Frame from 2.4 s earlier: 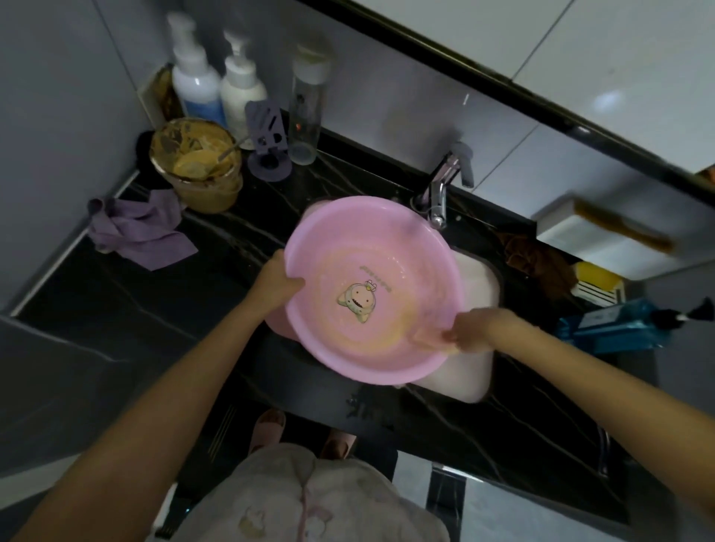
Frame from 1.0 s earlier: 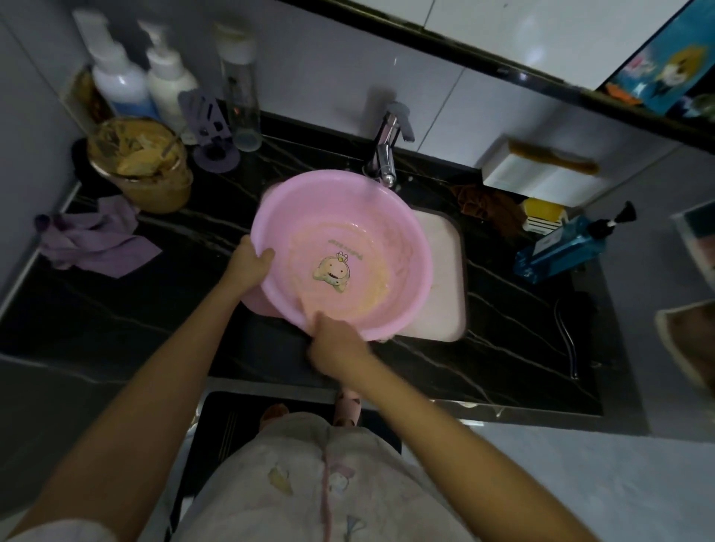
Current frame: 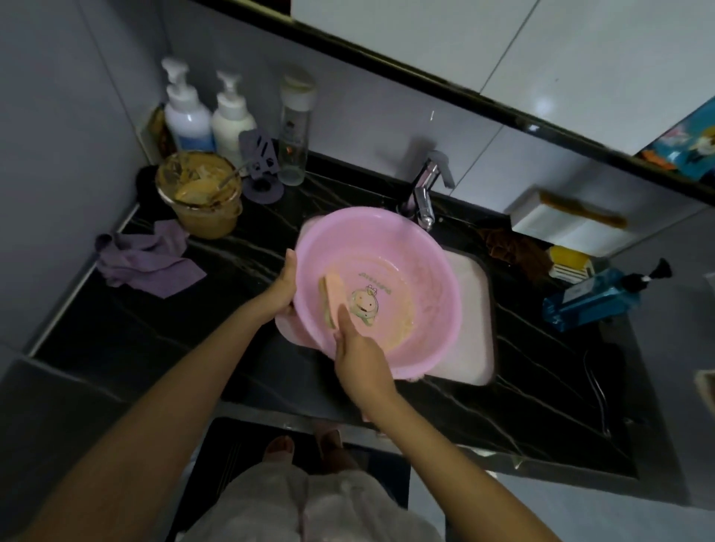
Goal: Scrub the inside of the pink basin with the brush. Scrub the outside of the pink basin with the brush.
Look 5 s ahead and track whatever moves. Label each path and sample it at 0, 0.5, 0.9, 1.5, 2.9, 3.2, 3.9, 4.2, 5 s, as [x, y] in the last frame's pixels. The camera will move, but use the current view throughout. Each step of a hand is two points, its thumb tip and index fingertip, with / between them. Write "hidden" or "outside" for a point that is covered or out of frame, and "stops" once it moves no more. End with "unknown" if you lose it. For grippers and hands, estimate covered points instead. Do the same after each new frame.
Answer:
pink plastic basin: [377, 293] [380, 294] [379, 294] [378, 295] [378, 290] [378, 291] [416, 291] [480, 246] [436, 280]
peach long-handled scrub brush: [340, 313] [339, 221] [367, 223] [406, 225] [335, 344] [386, 308] [522, 359] [568, 315] [501, 261]
left hand: [294, 244]/[325, 260] [311, 295]/[301, 280] [304, 294]/[296, 282] [307, 294]/[295, 281] [310, 273]/[308, 275] [300, 273]/[310, 284] [377, 324]/[380, 325] [425, 222]/[425, 236] [429, 232]/[410, 238]
right hand: [339, 337]/[342, 302] [348, 240]/[346, 218] unknown

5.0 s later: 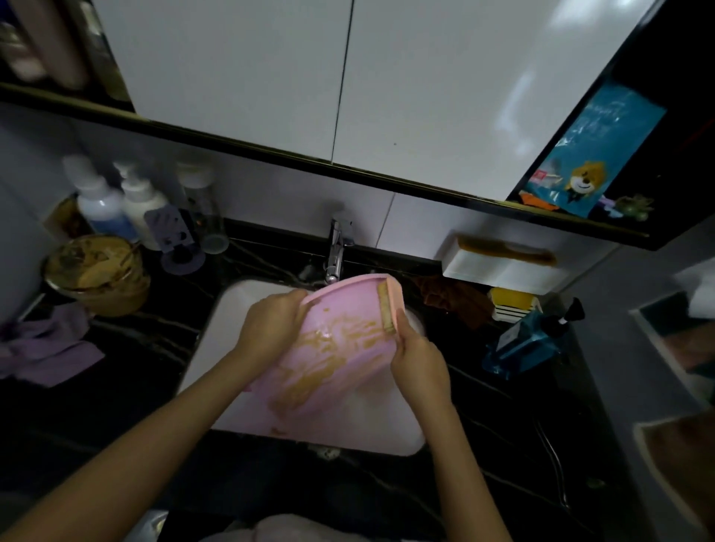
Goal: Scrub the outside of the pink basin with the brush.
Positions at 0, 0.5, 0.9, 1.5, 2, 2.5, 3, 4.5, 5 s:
pink plastic basin: [330, 344] [322, 331] [320, 327] [320, 330] [320, 326] [323, 324] [321, 323] [321, 324] [327, 328]
peach long-handled scrub brush: [397, 318] [380, 307] [401, 318] [392, 319] [396, 307] [345, 304] [366, 306] [346, 318] [389, 302]
left hand: [314, 296]/[302, 302] [308, 274]/[291, 291] [307, 268]/[288, 287] [305, 268]/[288, 287] [307, 266]/[286, 285] [310, 266]/[288, 285] [309, 266]/[288, 287] [312, 267]/[292, 282] [322, 270]/[300, 283]
right hand: [400, 334]/[399, 296] [385, 324]/[387, 294] [399, 329]/[406, 302] [386, 334]/[396, 303] [384, 325]/[404, 292] [344, 330]/[361, 293] [356, 333]/[372, 297] [351, 341]/[353, 307] [388, 314]/[396, 286]

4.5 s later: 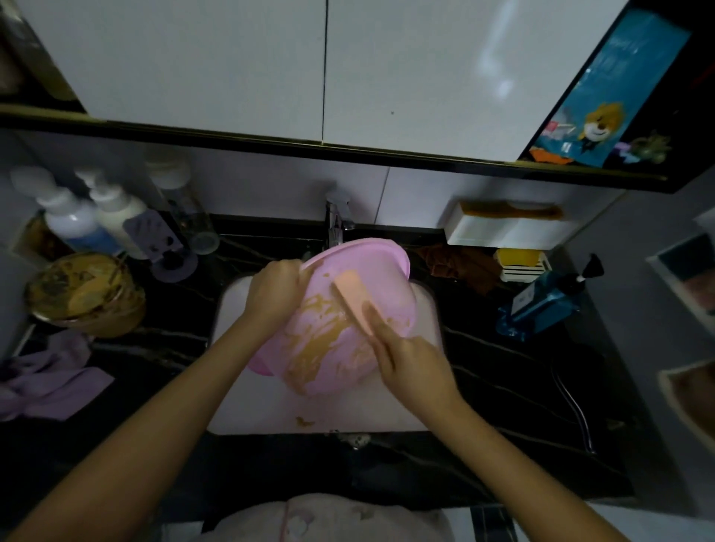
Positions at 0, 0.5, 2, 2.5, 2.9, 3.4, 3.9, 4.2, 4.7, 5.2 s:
peach long-handled scrub brush: [361, 310] [402, 285] [411, 294] [372, 312] [412, 301] [407, 296] [391, 292] [413, 291] [358, 326] [426, 308]
left hand: [315, 258]/[296, 276] [326, 260]/[305, 276] [315, 253]/[305, 281] [311, 250]/[304, 275] [313, 255]/[304, 283] [315, 258]/[306, 287] [313, 264]/[304, 293] [325, 262]/[315, 292] [315, 260]/[306, 290] [317, 250]/[307, 282]
right hand: [371, 334]/[366, 297] [403, 299]/[407, 267] [412, 311]/[417, 278] [372, 339]/[380, 302] [418, 319]/[414, 296] [406, 317]/[411, 284] [395, 313]/[389, 279] [416, 301]/[418, 275] [371, 357]/[370, 313] [422, 318]/[429, 292]

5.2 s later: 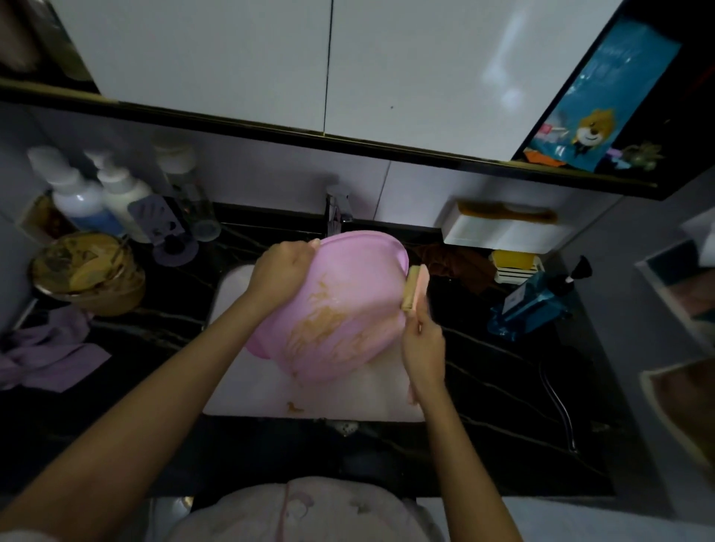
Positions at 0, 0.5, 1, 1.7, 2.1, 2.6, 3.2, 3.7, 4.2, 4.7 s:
peach long-handled scrub brush: [418, 302] [383, 297] [396, 298] [374, 293] [361, 294] [382, 292] [403, 306] [334, 292] [420, 329] [401, 280]
left hand: [315, 239]/[303, 270] [312, 238]/[299, 268] [321, 242]/[305, 273] [265, 301]/[269, 317] [302, 257]/[301, 269] [303, 249]/[293, 272] [295, 246]/[284, 271] [302, 242]/[293, 264] [286, 242]/[280, 265] [295, 254]/[282, 273]
right hand: [413, 311]/[421, 287] [384, 315]/[388, 292] [399, 316]/[398, 294] [381, 315]/[381, 281] [371, 318]/[372, 282] [377, 318]/[388, 286] [395, 318]/[406, 296] [334, 316]/[349, 279] [417, 308]/[405, 318] [399, 300]/[404, 276]

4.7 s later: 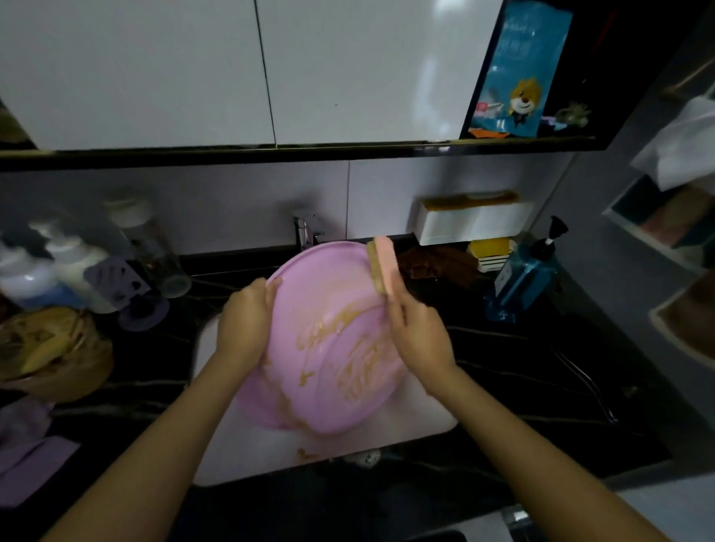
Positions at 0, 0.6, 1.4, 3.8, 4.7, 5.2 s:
pink plastic basin: [324, 338] [326, 335] [339, 336] [339, 339] [329, 333] [331, 333]
peach long-handled scrub brush: [388, 277] [409, 296] [348, 312] [403, 345] [419, 368] [397, 367]
left hand: [274, 277]/[265, 302] [275, 273]/[263, 295] [295, 271]/[284, 290] [295, 274]/[286, 298] [272, 277]/[264, 304] [270, 279]/[267, 305]
right hand: [391, 297]/[391, 274] [408, 309]/[412, 286] [367, 328]/[349, 284] [388, 354]/[407, 329] [412, 374]/[426, 343] [373, 378]/[409, 347]

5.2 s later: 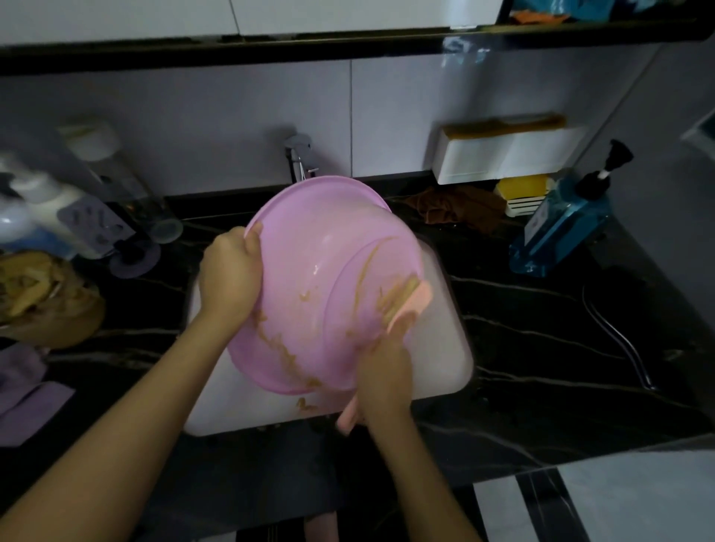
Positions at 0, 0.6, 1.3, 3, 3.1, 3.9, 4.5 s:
peach long-handled scrub brush: [400, 324] [405, 333] [376, 299] [356, 309] [405, 290] [379, 338] [399, 343]
left hand: [252, 221]/[250, 252] [261, 217]/[259, 249] [257, 223]/[253, 253] [247, 225]/[248, 255] [247, 229]/[249, 259] [230, 233]/[235, 264] [241, 231]/[243, 259]
right hand: [372, 335]/[415, 302] [390, 338]/[423, 314] [352, 315]/[393, 273] [343, 341]/[378, 283] [380, 316]/[401, 285] [355, 356]/[395, 310] [382, 344]/[418, 323]

